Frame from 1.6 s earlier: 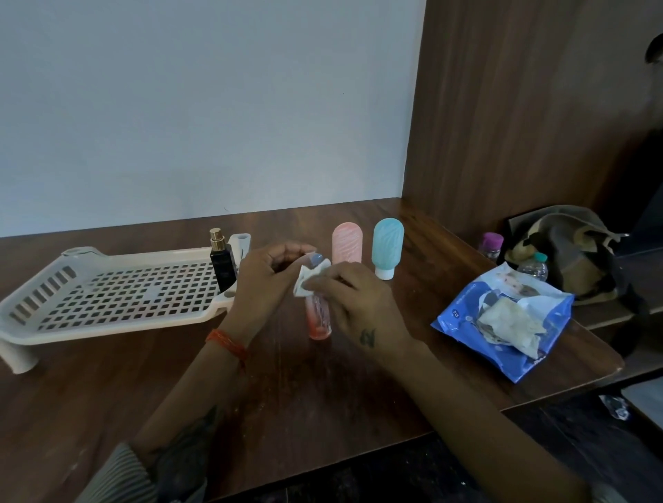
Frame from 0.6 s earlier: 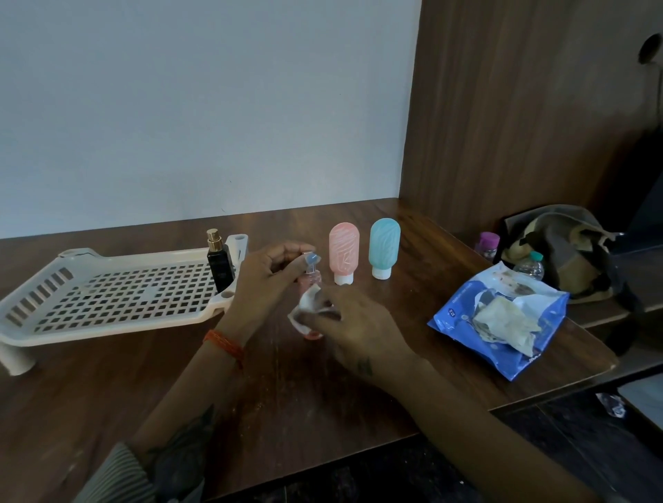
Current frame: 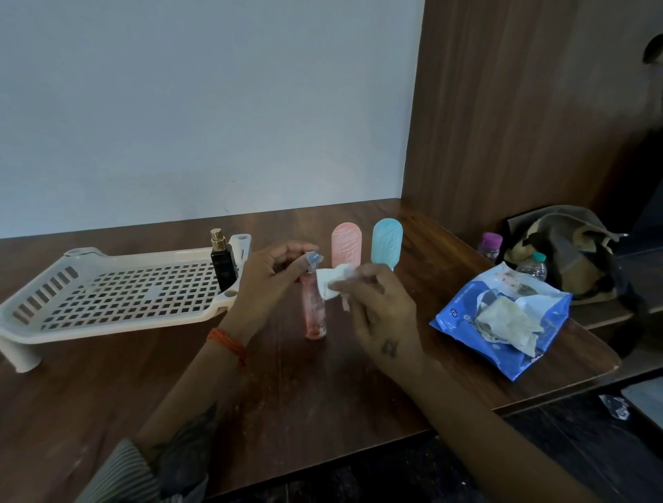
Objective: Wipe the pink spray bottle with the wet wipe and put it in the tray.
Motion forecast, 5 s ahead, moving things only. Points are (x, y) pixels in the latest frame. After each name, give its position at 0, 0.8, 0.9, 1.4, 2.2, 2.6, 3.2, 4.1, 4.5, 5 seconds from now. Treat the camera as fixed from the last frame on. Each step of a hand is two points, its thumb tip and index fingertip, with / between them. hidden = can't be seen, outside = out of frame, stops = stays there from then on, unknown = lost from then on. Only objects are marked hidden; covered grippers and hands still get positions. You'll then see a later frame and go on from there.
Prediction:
white wet wipe: (333, 280) (315, 294) (322, 278) (313, 326) (327, 281) (329, 278) (314, 287) (312, 313) (311, 328) (316, 314)
right hand: (348, 292)/(337, 280) (322, 321)/(313, 294) (321, 298)/(321, 278) (333, 338)/(320, 332) (339, 289)/(336, 275) (338, 292)/(332, 274) (344, 304)/(344, 288) (323, 331)/(314, 320) (324, 349)/(316, 338) (326, 324)/(322, 324)

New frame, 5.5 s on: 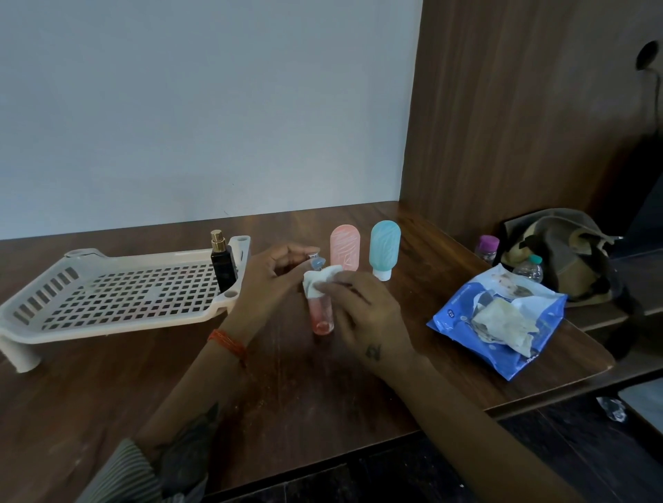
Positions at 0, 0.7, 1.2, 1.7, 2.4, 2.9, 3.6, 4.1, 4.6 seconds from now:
white wet wipe: (318, 280) (317, 288) (339, 287) (325, 299) (310, 305) (308, 303) (315, 319) (321, 300) (324, 317)
right hand: (329, 295)/(320, 286) (325, 301)/(327, 285) (347, 279)/(340, 267) (345, 291)/(337, 288) (328, 319)/(316, 303) (319, 330)/(310, 302) (330, 325)/(322, 315) (341, 308)/(328, 301) (341, 313)/(332, 308)

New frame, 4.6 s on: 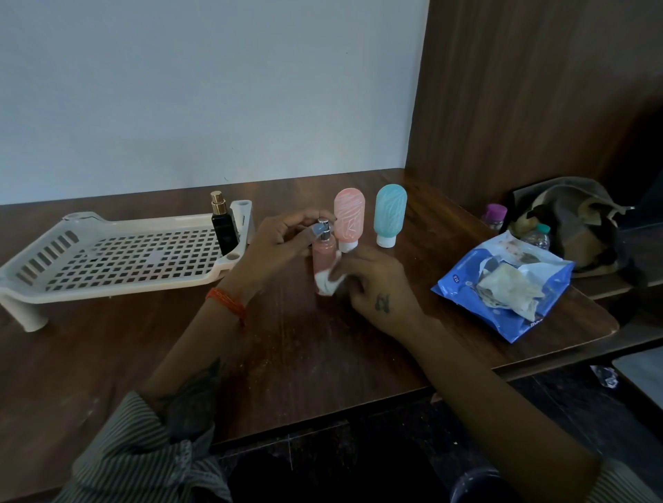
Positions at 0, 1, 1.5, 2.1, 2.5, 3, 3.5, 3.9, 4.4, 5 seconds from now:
white wet wipe: (327, 281) (316, 259) (328, 254) (325, 248) (335, 253) (320, 274) (344, 232) (329, 236) (329, 246) (321, 223)
left hand: (318, 226)/(332, 213) (318, 226)/(331, 206) (318, 228)/(326, 210) (315, 227)/(327, 212) (319, 228)/(335, 215) (328, 237)/(340, 211) (342, 263)/(327, 199) (340, 260)/(322, 201) stops
right hand: (345, 277)/(335, 272) (325, 288)/(318, 263) (340, 268)/(335, 251) (343, 250)/(336, 243) (347, 256)/(344, 245) (337, 288)/(325, 274) (359, 239)/(351, 223) (340, 257)/(327, 244) (325, 240)/(314, 234) (326, 210)/(335, 213)

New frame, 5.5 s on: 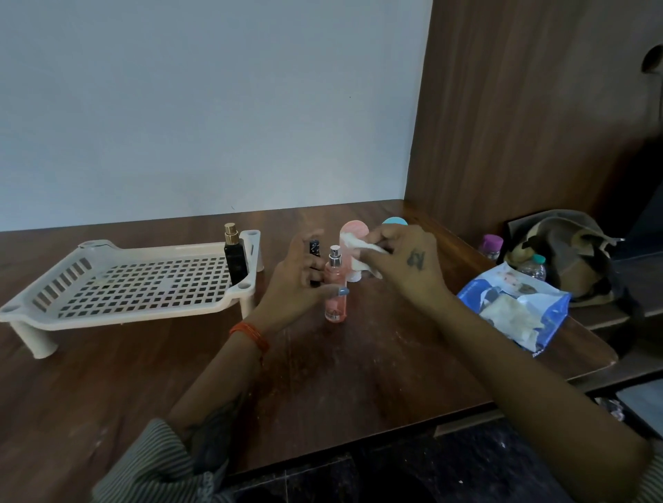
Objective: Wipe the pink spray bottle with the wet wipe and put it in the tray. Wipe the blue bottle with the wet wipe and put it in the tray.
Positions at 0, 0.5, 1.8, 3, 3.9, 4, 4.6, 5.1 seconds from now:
pink spray bottle: (335, 285) (335, 284) (185, 231) (196, 254) stops
white wet wipe: (358, 249) (369, 313) stops
blue squeeze bottle: (395, 222) (395, 222) (395, 222) (395, 222) (391, 245) (391, 246) (346, 274) (335, 281)
left hand: (344, 290)/(326, 232) (347, 289)/(326, 230) (156, 212)/(160, 206) (161, 212)/(160, 206) (333, 265)/(328, 241) (334, 267)/(329, 242) (348, 312)/(339, 254) (345, 314)/(331, 255)
right hand: (357, 245)/(361, 242) (355, 297)/(365, 297) (174, 196)/(184, 193) (176, 216)/(193, 205) (386, 242)/(390, 212) (386, 244)/(387, 220) (348, 260)/(346, 244) (366, 261)/(360, 250)

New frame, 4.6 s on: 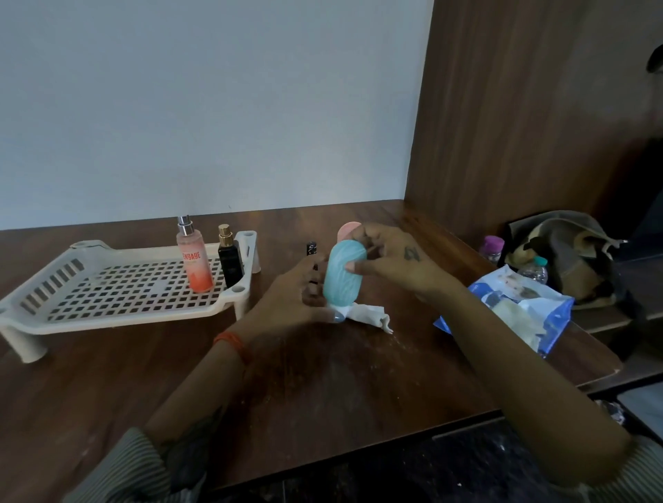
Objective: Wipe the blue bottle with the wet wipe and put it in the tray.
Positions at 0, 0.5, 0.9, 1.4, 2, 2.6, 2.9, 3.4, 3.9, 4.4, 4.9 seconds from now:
white wet wipe: (367, 315) (367, 315) (369, 265) (343, 238) (327, 253) (334, 249) (324, 259) (343, 259) (317, 292) (320, 295) (332, 293)
blue squeeze bottle: (343, 278) (333, 285) (329, 283) (330, 284) (329, 285) (330, 284) (328, 284) (330, 284) stops
left hand: (345, 317)/(337, 257) (342, 319)/(329, 258) (343, 317)/(326, 244) (341, 318)/(326, 244) (339, 316)/(322, 255) (339, 319)/(327, 248) (342, 316)/(320, 253) (341, 320)/(326, 243) stops
right hand: (345, 263)/(344, 247) (364, 264)/(358, 253) (369, 263)/(365, 252) (357, 254)/(346, 232) (339, 274)/(325, 251) (346, 272)/(343, 249) (336, 275)/(330, 258) (354, 274)/(349, 257) (336, 303)/(321, 289) (337, 310)/(323, 299) (346, 299)/(335, 294)

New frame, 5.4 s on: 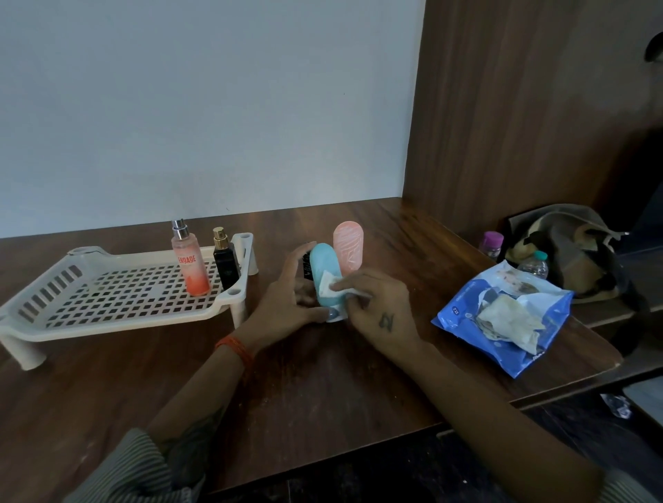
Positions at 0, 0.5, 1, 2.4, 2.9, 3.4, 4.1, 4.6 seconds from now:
white wet wipe: (333, 286) (341, 275) (338, 275) (317, 252) (314, 279) (315, 298) (333, 259) (326, 248)
right hand: (343, 293)/(336, 283) (357, 281)/(349, 280) (352, 284)/(343, 272) (326, 282)/(325, 255) (335, 294)/(320, 281) (330, 318)/(313, 301) (337, 300)/(334, 275) (352, 265)/(335, 250)

